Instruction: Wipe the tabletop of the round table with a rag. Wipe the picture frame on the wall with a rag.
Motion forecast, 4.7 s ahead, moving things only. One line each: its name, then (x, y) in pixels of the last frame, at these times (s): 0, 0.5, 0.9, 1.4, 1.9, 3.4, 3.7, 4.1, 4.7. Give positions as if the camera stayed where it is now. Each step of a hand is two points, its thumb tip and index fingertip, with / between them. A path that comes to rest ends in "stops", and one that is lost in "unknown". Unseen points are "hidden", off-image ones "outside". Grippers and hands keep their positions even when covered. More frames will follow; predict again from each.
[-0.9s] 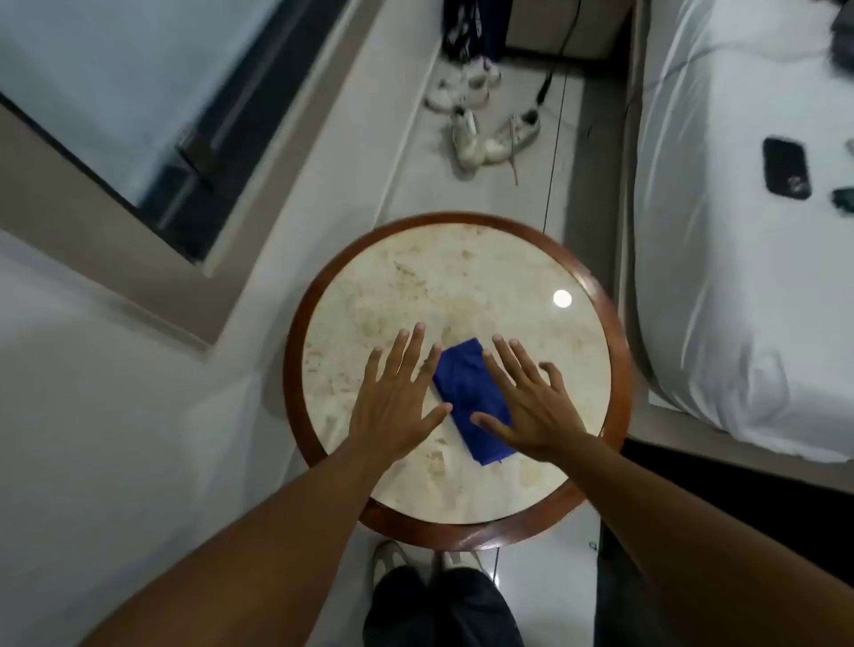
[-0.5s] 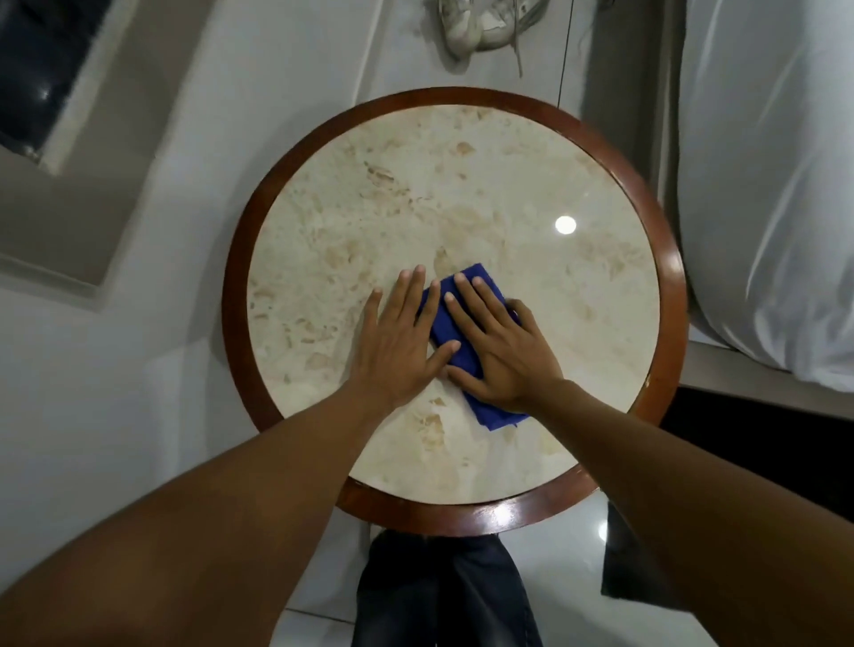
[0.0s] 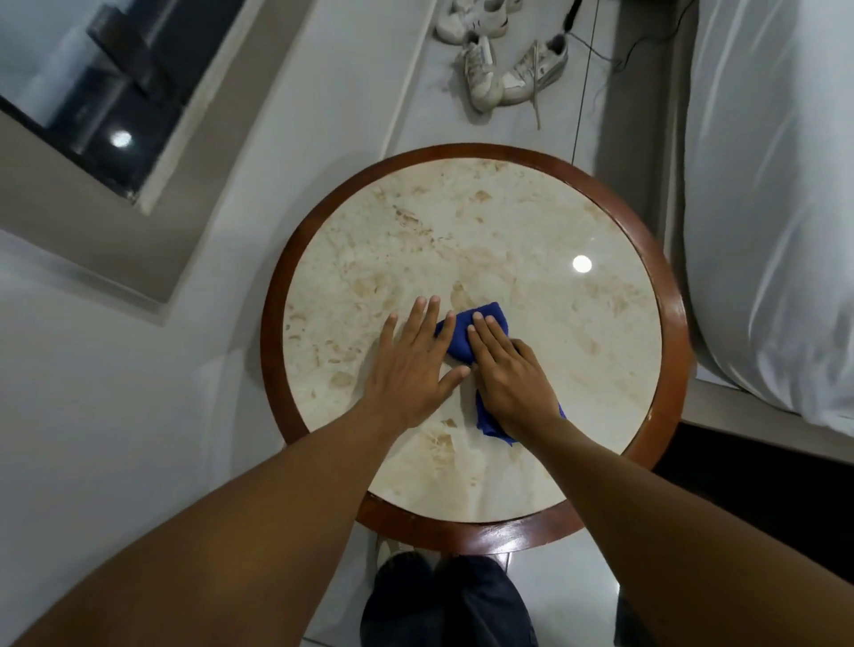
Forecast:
blue rag: (488, 363) (384, 241) hidden hidden hidden hidden hidden hidden hidden
left hand: (465, 364)/(446, 306) (297, 206)/outside unknown
right hand: (481, 360)/(477, 322) (439, 142)/(467, 20) unknown

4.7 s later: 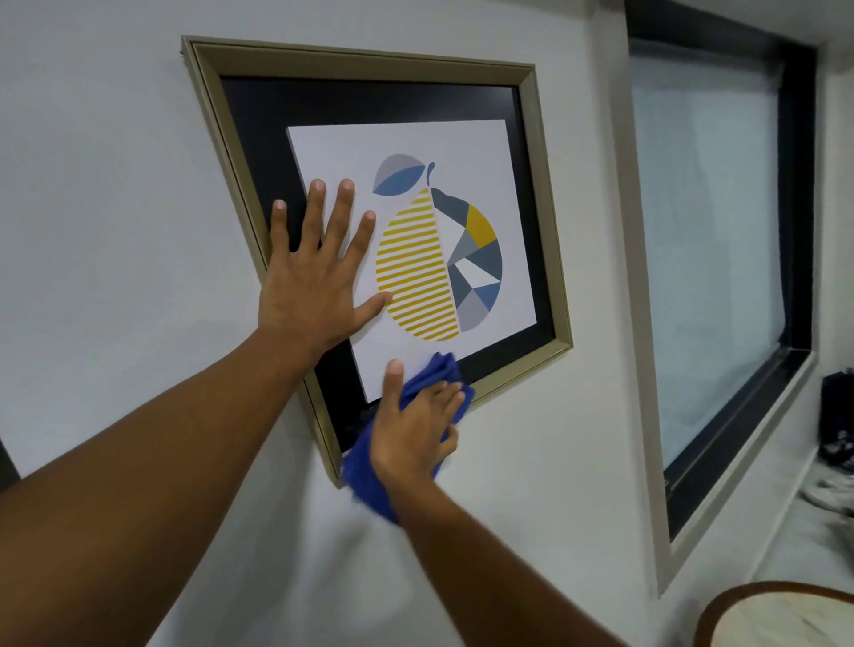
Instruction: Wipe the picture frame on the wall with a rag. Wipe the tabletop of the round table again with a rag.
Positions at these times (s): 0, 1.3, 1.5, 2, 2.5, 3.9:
blue rag: (402, 432) (416, 441) (332, 498) (459, 432) (540, 384) outside
left hand: (392, 288)/(365, 197) (391, 289)/(365, 201) (389, 290)/(364, 202) (392, 290)/(367, 202) (393, 290)/(369, 201) outside
right hand: (401, 369)/(450, 380) (395, 412)/(413, 397) (314, 464)/(357, 423) (452, 384)/(460, 380) (541, 345)/(553, 337) outside

